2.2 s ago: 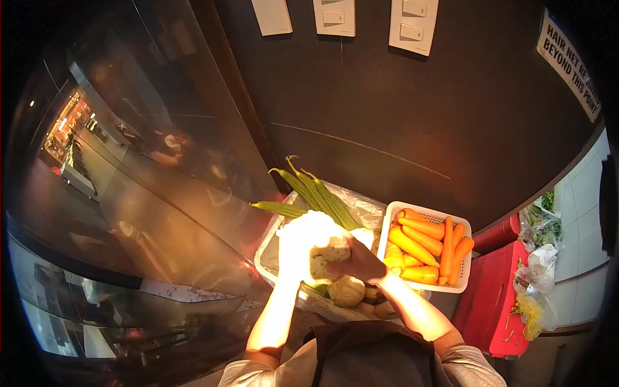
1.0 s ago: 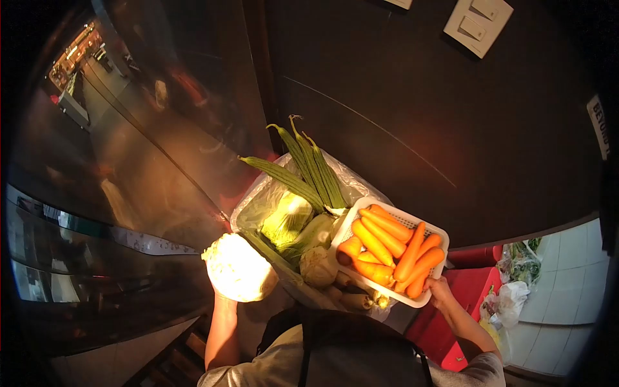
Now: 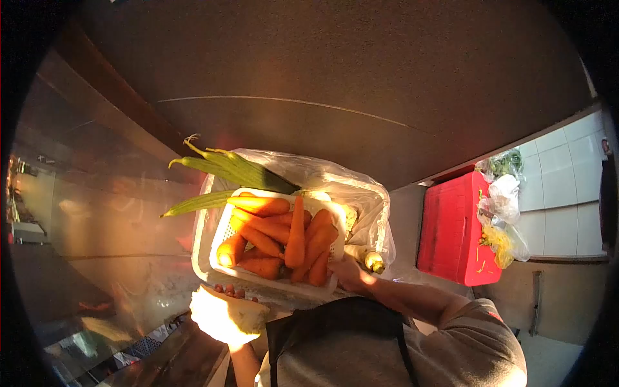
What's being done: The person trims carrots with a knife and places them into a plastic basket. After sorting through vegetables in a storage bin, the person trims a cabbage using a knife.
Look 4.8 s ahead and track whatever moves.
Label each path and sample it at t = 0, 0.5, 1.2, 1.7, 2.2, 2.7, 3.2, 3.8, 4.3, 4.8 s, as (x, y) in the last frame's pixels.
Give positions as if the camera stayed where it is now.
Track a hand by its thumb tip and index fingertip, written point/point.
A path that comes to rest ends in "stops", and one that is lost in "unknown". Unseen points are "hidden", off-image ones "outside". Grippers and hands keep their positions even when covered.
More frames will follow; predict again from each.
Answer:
pale green cabbage head: (230, 314) (226, 315) (267, 308) (472, 246) (497, 227) (495, 195) (487, 201) (490, 203) (495, 209) (480, 212)
white plastic basket of carrots: (278, 239) (275, 246) (259, 244) (241, 238) (241, 238) (241, 238) hidden hidden hidden hidden
cleaver with wooden handle: hidden hidden hidden (484, 215) (484, 215) (490, 224) (494, 234) (494, 239) (494, 240) (490, 216)
left hand: (230, 299)/(214, 287) (239, 295)/(218, 279) (252, 305)/(225, 271) (443, 252)/(434, 229) (498, 223)/(489, 215) (498, 186)/(487, 192) (491, 195)/(479, 192) (490, 214)/(493, 203) (495, 213)/(495, 208) (480, 207)/(479, 196)
right hand: (325, 265)/(322, 263) (319, 269)/(317, 265) (311, 284)/(309, 271) (488, 287)/(495, 240) (510, 235)/(500, 230) (486, 204)/(485, 207) (493, 232)/(497, 230) (502, 251)/(500, 249) (498, 253)/(498, 250) (491, 236)/(493, 231)

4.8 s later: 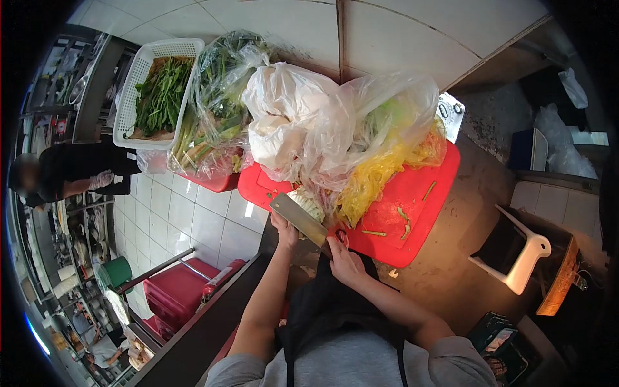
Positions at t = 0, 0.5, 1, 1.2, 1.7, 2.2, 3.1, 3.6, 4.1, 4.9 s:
pale green cabbage head: (303, 208) (297, 212) (297, 213) (297, 213) (302, 216) (302, 217) (300, 216) (299, 217) (296, 222) (314, 209)
cleaver with wooden handle: (305, 223) (312, 201) (304, 196) (309, 207) (316, 207) (316, 204) (311, 224) (316, 223) (318, 222) (324, 224)
left hand: (290, 214)/(274, 203) (290, 212)/(273, 205) (291, 212)/(273, 205) (292, 212)/(274, 205) (298, 216)/(280, 205) (297, 216)/(279, 205) (288, 219)/(275, 222) (287, 221)/(274, 223) (282, 228)/(276, 225) (308, 220)/(285, 209)
right hand: (333, 260)/(331, 240) (336, 233)/(334, 216) (334, 223)/(332, 214) (342, 234)/(340, 224) (346, 235)/(343, 222) (347, 225)/(341, 213) (339, 261)/(340, 245) (343, 259)/(342, 242) (347, 252)/(345, 237) (360, 257)/(358, 244)

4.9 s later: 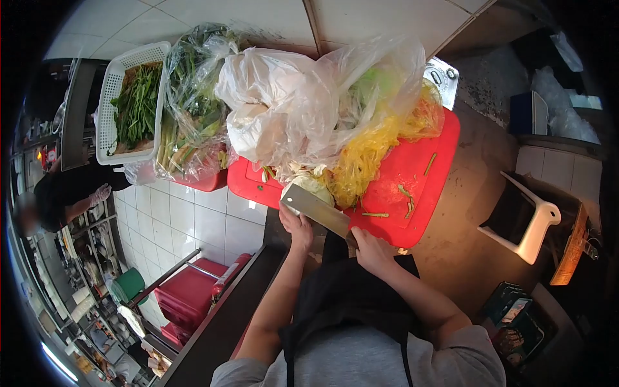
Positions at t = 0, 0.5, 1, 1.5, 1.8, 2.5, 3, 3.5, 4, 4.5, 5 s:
pale green cabbage head: (308, 197) (307, 196) (304, 201) (305, 199) (305, 203) (298, 218) (298, 218) (292, 216) (294, 216) (293, 217) (253, 227)
cleaver with wooden handle: (319, 212) (309, 208) (316, 197) (336, 191) (326, 196) (311, 196) (296, 194) (275, 212) (289, 186) (282, 188) (351, 154)
left hand: (302, 209)/(277, 201) (302, 211)/(281, 201) (302, 209)/(279, 201) (303, 189)/(280, 216) (304, 198)/(280, 208) (290, 225)/(285, 219) (289, 224)/(284, 220) (284, 222)/(281, 217) (286, 224)/(279, 219) (284, 228)/(281, 219) (235, 251)/(252, 220)
right hand: (361, 244)/(358, 230) (355, 231)/(350, 222) (360, 221)/(356, 209) (372, 223)/(366, 209) (364, 234)/(362, 219) (352, 227)/(347, 215) (340, 214)/(333, 204) (323, 222)/(315, 215) (337, 205)/(329, 194) (333, 209)/(325, 196) (379, 180)/(373, 157)

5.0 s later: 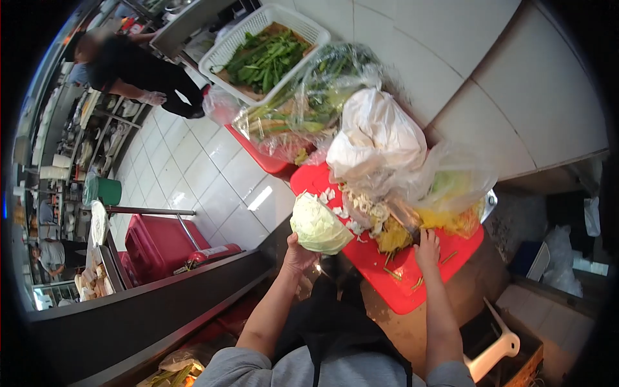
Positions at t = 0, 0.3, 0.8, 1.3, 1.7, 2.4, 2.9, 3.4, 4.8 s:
pale green cabbage head: (319, 224) (327, 209) (397, 212) (384, 249) (348, 256) (360, 229) (357, 234) (357, 232) (342, 248)
cleaver with wooden handle: (406, 218) (416, 239) (416, 239) (416, 239) (416, 239) (408, 254) (391, 239) (363, 210) (400, 219)
left hand: (294, 233)/(316, 218) (297, 233)/(317, 194) (331, 243)/(302, 195) (374, 296)/(345, 231) (321, 245)/(342, 243) (367, 245)/(352, 213) (362, 250)/(345, 219) (363, 250)/(347, 218) (335, 263)/(321, 245)
right hand: (416, 247)/(422, 229) (388, 227)/(385, 205) (429, 207)/(394, 195) (426, 254)/(389, 234) (417, 258)/(426, 241) (397, 288)/(403, 282) (395, 283)/(400, 275) (374, 248)/(375, 243) (360, 232)/(353, 229)

